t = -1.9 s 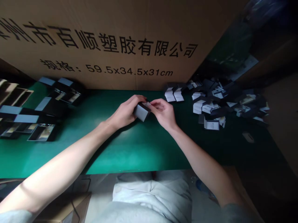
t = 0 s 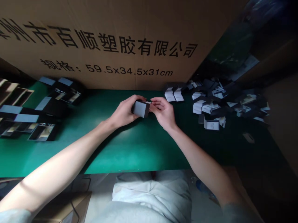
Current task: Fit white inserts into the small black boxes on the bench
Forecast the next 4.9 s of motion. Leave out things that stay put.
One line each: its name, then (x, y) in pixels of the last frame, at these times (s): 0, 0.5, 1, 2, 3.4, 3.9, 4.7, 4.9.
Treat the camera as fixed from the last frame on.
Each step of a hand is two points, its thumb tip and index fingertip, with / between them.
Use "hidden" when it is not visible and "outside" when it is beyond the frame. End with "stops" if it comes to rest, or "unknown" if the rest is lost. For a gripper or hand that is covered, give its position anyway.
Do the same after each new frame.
small black hinged box: (142, 108) (138, 99) (138, 100) (142, 109) stops
left hand: (144, 114)/(144, 101) (146, 112)/(138, 97) (147, 113)/(139, 97) (139, 112)/(144, 101) stops

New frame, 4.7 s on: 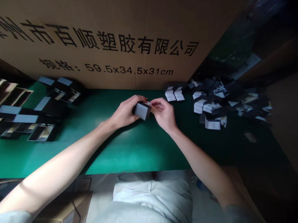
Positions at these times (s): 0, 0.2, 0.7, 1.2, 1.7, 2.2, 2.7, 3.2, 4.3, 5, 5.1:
small black hinged box: (142, 110) (142, 110) (142, 110) (140, 101) (142, 94) (143, 97) (144, 97) (145, 100) stops
left hand: (141, 114)/(146, 103) (140, 113)/(146, 103) (141, 114)/(146, 102) (149, 113)/(144, 97) (143, 102)/(143, 91) (140, 100)/(142, 91) (142, 99)/(144, 96) (143, 103)/(146, 99) (145, 108)/(148, 98) (145, 109)/(148, 96) (144, 105)/(147, 96)
right hand: (146, 104)/(150, 104) (147, 104)/(149, 104) (147, 105)/(150, 103) (151, 99)/(150, 100) (147, 103)/(150, 104) (148, 101)/(148, 109) (148, 102)/(149, 110) (149, 101)/(151, 109) (149, 101)/(150, 107) (147, 106)/(148, 105) (147, 105)/(148, 106)

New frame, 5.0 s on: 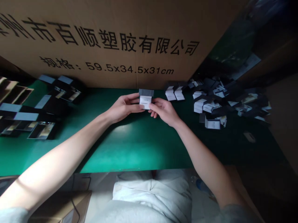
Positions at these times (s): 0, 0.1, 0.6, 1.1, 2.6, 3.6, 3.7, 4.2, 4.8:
small black hinged box: (146, 100) (145, 99) (145, 102) (146, 105) (146, 104) (144, 107) (145, 107) (145, 102) (142, 99)
white box insert: (145, 105) (145, 105) (145, 108) (145, 110) (144, 110) (143, 113) (144, 114) (145, 109) (143, 105)
left hand: (145, 108)/(148, 95) (145, 104)/(147, 96) (146, 104)/(147, 99) (146, 106)/(146, 101) (145, 104)/(147, 102) (147, 109)/(142, 106) (148, 109)/(143, 106) (146, 107)/(148, 99) (145, 104)/(145, 96)
right hand: (147, 105)/(148, 104) (147, 104)/(148, 105) (147, 103)/(150, 107) (146, 105)/(150, 107) (146, 105)/(149, 109) (145, 108)/(148, 110) (145, 108)/(147, 110) (148, 103)/(149, 107) (157, 96)/(155, 103)

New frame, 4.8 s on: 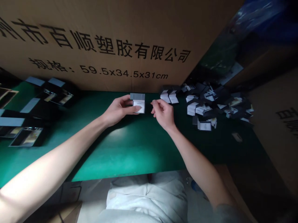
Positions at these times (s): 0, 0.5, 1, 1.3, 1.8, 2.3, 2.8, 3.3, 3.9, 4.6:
white insert card: hidden hidden hidden (207, 108) (166, 99) (151, 105) (151, 104) (149, 101) (143, 103) (144, 103)
right hand: (153, 100)/(151, 106) (205, 101)/(203, 102) (200, 110)/(199, 108) (206, 108)/(204, 105) (165, 98)/(168, 98) (151, 102)/(154, 100) (149, 103)/(152, 97) (153, 104)/(150, 102) (148, 107)/(144, 106) (149, 107)/(144, 105)

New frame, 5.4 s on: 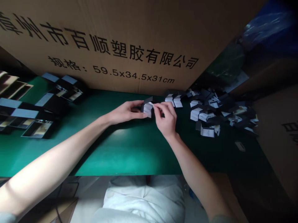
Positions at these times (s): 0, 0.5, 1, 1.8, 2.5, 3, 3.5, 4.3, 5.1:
small black hinged box: (148, 107) (150, 111) stops
left hand: (148, 116)/(149, 103) (148, 115)/(152, 109) stops
right hand: (157, 106)/(152, 106) (158, 106)/(157, 106) (153, 106)/(153, 99) (152, 107)/(153, 99) (152, 107)/(153, 99) (152, 107)/(153, 99) (152, 106)/(155, 96) (152, 106)/(153, 98) (152, 106)/(153, 97)

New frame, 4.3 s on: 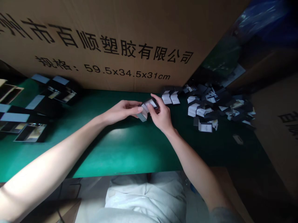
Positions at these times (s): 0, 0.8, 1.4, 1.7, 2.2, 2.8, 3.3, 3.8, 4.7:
small black hinged box: (148, 109) (147, 110) (147, 109) (147, 109) (146, 106) (149, 105) (146, 105) (142, 110) (155, 108)
black hinged box with unlined interior: (29, 128) (29, 128) (29, 128) (29, 128) (29, 128) (29, 128) (29, 128) (29, 128) (117, 116)
left hand: (145, 108)/(147, 107) (145, 109)/(147, 107) (144, 108)/(146, 106) (145, 107)/(146, 105) (144, 107)/(142, 98) (143, 104)/(143, 102) (133, 110)/(130, 118) (23, 144)/(27, 145) (120, 129)/(123, 125)
right hand: (149, 104)/(149, 95) (149, 104)/(149, 95) (148, 104)/(150, 95) (150, 103)/(152, 94) (149, 104)/(148, 104) (152, 104)/(149, 103) (144, 112)/(143, 108) (143, 113)/(139, 111) (152, 109)/(151, 110)

